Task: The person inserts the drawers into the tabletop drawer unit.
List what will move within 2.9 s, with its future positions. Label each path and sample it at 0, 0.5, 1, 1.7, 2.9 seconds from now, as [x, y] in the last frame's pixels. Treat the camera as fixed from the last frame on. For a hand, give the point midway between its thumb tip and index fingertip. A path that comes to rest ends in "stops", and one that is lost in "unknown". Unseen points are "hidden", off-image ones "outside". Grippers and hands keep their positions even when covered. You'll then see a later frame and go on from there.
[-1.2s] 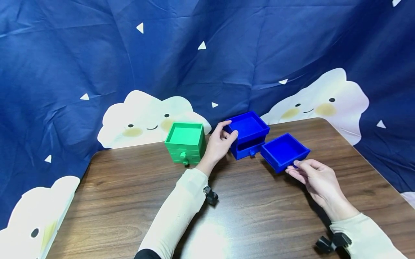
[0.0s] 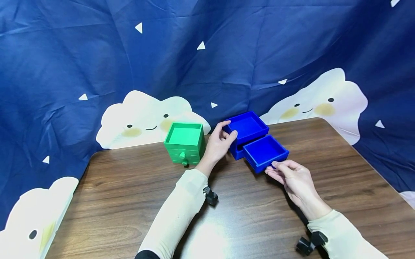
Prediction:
small blue plastic drawer: [265, 153] [262, 152] [261, 151] [258, 149] [254, 145]
right hand: [278, 164] [274, 164] [272, 162] [267, 159] [259, 148]

